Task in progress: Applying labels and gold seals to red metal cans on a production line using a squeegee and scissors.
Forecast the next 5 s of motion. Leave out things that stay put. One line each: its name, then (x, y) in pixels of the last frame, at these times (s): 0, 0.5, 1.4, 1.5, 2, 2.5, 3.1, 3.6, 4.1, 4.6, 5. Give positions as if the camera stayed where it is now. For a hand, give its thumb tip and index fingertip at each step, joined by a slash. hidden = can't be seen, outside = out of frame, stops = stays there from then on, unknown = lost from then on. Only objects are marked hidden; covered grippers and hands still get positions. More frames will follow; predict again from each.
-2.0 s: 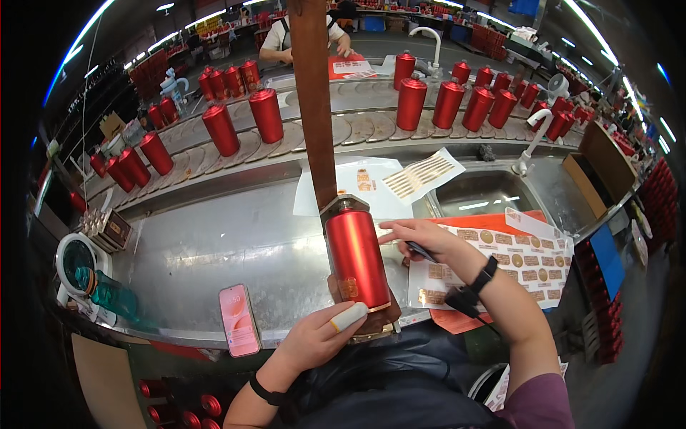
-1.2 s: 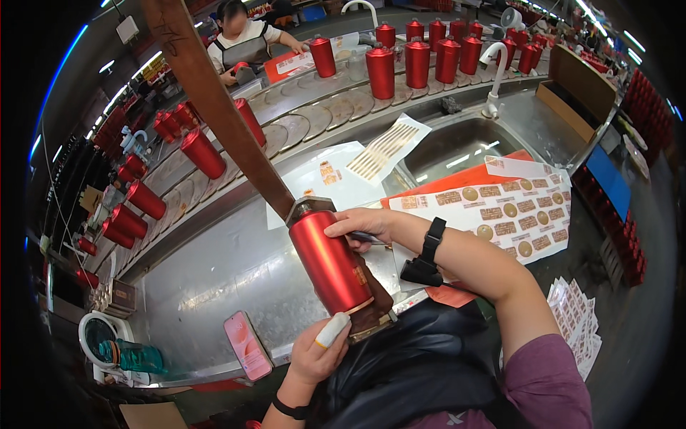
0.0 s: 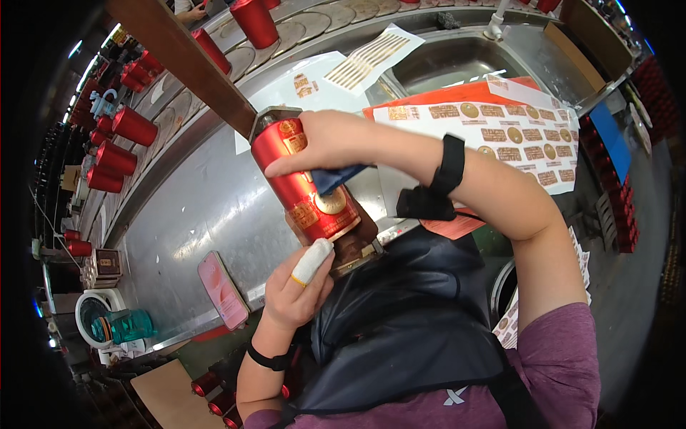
blue squeegee: (337, 177) (343, 165) (343, 177) (373, 148) (355, 242) (354, 242) (360, 238) (366, 239) (355, 239) stops
left hand: (323, 270)/(331, 253) (323, 268)/(333, 253) (353, 257)/(364, 234) (346, 247)/(337, 212) (341, 233)/(300, 167) (345, 230)/(285, 174) (342, 230)/(298, 174) (343, 233)/(282, 184) (346, 228)/(305, 173) (346, 226)/(286, 176) (345, 228)/(285, 182)
right hand: (290, 185)/(311, 145) (288, 173)/(309, 142) (282, 160)/(306, 149) (328, 108)/(334, 133) (382, 250)/(354, 241) (393, 239)/(363, 237) (386, 242)/(360, 239) stops

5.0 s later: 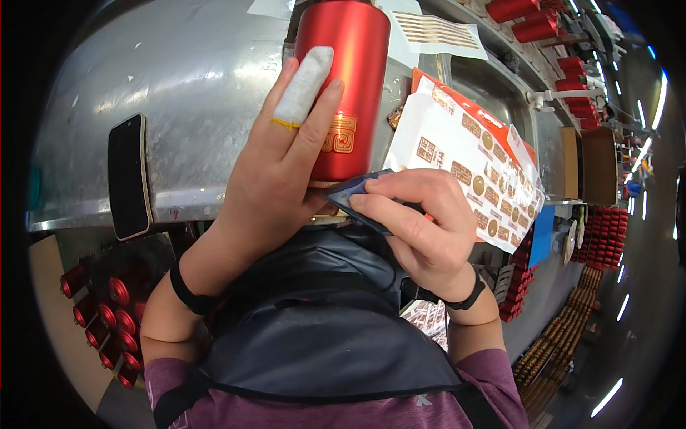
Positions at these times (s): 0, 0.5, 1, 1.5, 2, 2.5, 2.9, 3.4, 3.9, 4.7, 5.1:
red metal bottle: (341, 91) (335, 91) (328, 90) (312, 101) (323, 97) (347, 77) (347, 77) (347, 77) (346, 77) (344, 74) (343, 80)
blue squeegee: (359, 197) (360, 196) (491, 160) (475, 101) (502, 96) (485, 169) (454, 177) (477, 142) (481, 142) (406, 120) (407, 148)
small gold decal: hidden hidden hidden hidden (464, 65) (396, 127) (384, 119) (424, 71) (414, 86) (358, 73) (359, 72)
left hand: (335, 174)/(326, 80) (320, 184)/(299, 93) (328, 200)/(297, 99) (306, 207)/(273, 115) (309, 192)/(292, 106) (383, 171)/(394, 111) (330, 117)/(333, 107) (303, 90)/(287, 33) (338, 108)/(301, 35) (355, 64)/(305, 20) (351, 50)/(314, 23)
right hand: (382, 224)/(371, 205) (387, 215)/(374, 193) (504, 136)/(488, 137) (453, 83)/(453, 79) (472, 71)/(474, 71) (430, 145)/(419, 129) (409, 135)/(426, 71) (441, 72)/(441, 62) (434, 62)/(426, 52) (374, 56)/(398, 38) (363, 82)/(380, 43)

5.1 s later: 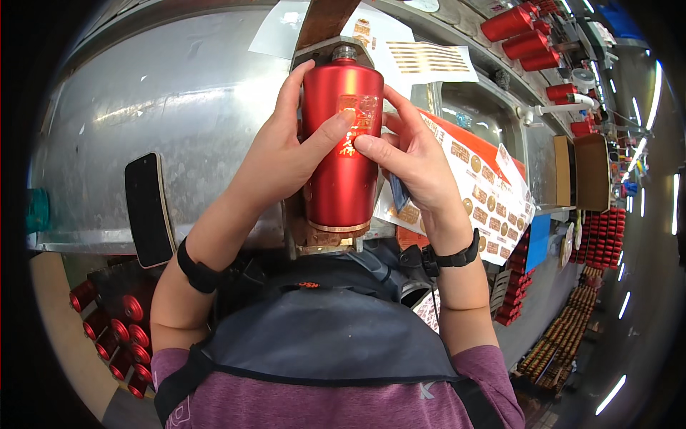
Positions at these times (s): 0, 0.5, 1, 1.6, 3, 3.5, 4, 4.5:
blue squeegee: (398, 191) (398, 188) (409, 169) (380, 202) (378, 198) (394, 194) (397, 183) (404, 175)
left hand: (348, 112)/(314, 72) (352, 120)/(316, 71) (348, 118)/(314, 77) (360, 142)/(331, 78) unknown
right hand: (359, 139)/(374, 89) (363, 137)/(376, 91) (404, 115)/(388, 99) (381, 201)/(382, 168) (378, 193)/(381, 165) (394, 171)/(389, 158) (364, 142)/(386, 129) (374, 128)/(383, 127)

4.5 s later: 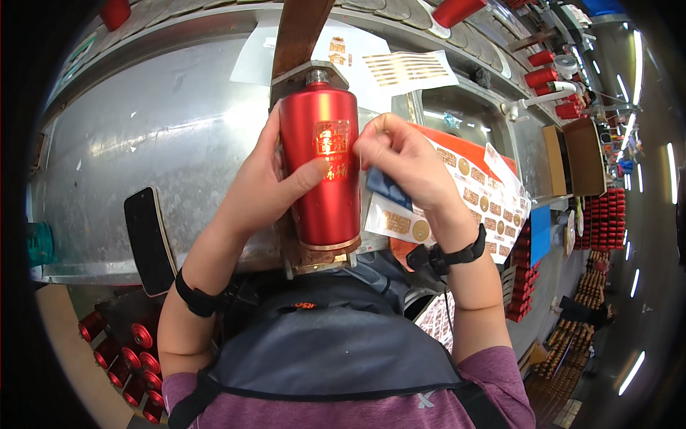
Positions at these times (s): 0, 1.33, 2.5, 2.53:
blue squeegee: (388, 188) (378, 88) (283, 129) (281, 130)
small gold decal: (333, 148) (314, 152) hidden hidden
left hand: (325, 159)/(297, 101) (261, 103)/(276, 96) (362, 158)/(348, 120) (364, 162)/(348, 122)
right hand: (354, 145)/(363, 144) (350, 132)/(347, 119) (317, 123)/(321, 108) (323, 123)/(328, 109)

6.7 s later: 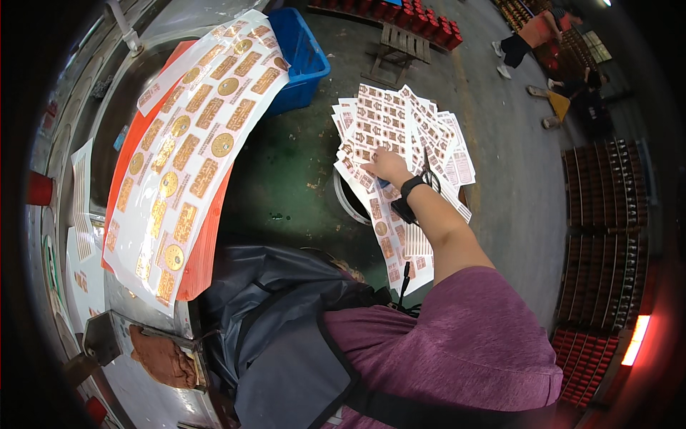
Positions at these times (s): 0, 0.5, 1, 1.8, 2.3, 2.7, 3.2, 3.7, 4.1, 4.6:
blue squeegee: (383, 182) (388, 177) (381, 118) (415, 183) (425, 184) hidden hidden hidden hidden hidden
sheet of gold character decals: (381, 123) (392, 120) (378, 30) (125, 278) (105, 359) (111, 367) (110, 366) (117, 377) stops
black scissors: (428, 174) (428, 174) (427, 167) (426, 159) (429, 170) (427, 169) (403, 130) (243, 230) (233, 295) (261, 306)
right hand: (363, 168)/(381, 157) (370, 153)/(378, 153) (401, 52)/(384, 75) (405, 164)/(414, 164) (424, 172)/(430, 169) (426, 178)/(435, 171) (399, 122)/(402, 119) (278, 242)/(253, 199) (283, 318)/(255, 293) (275, 325)/(264, 311)

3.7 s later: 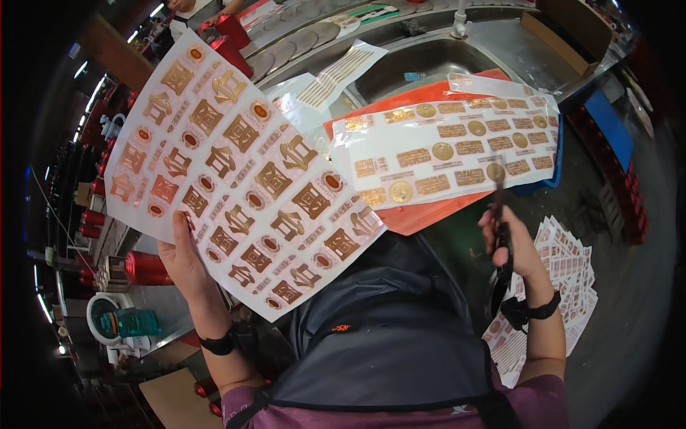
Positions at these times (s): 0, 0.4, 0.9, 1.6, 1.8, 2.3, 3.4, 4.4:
black scissors: (501, 238) (430, 261) (432, 286) (409, 274) (400, 281) (378, 263) (400, 232) (351, 129)
left hand: (178, 216)/(175, 195) (180, 215)/(178, 196) (179, 219)/(177, 200) (173, 211)/(171, 192) (175, 210)/(171, 190) (181, 210)/(177, 190) (225, 238)/(221, 216) (260, 260)/(269, 243)
right hand: (495, 265)/(485, 224) (436, 308)/(431, 275) (421, 307)/(421, 291) (420, 325)/(417, 283) (402, 327)/(404, 285) (377, 302)/(394, 283) (372, 256)/(382, 261) (358, 245)/(347, 195)

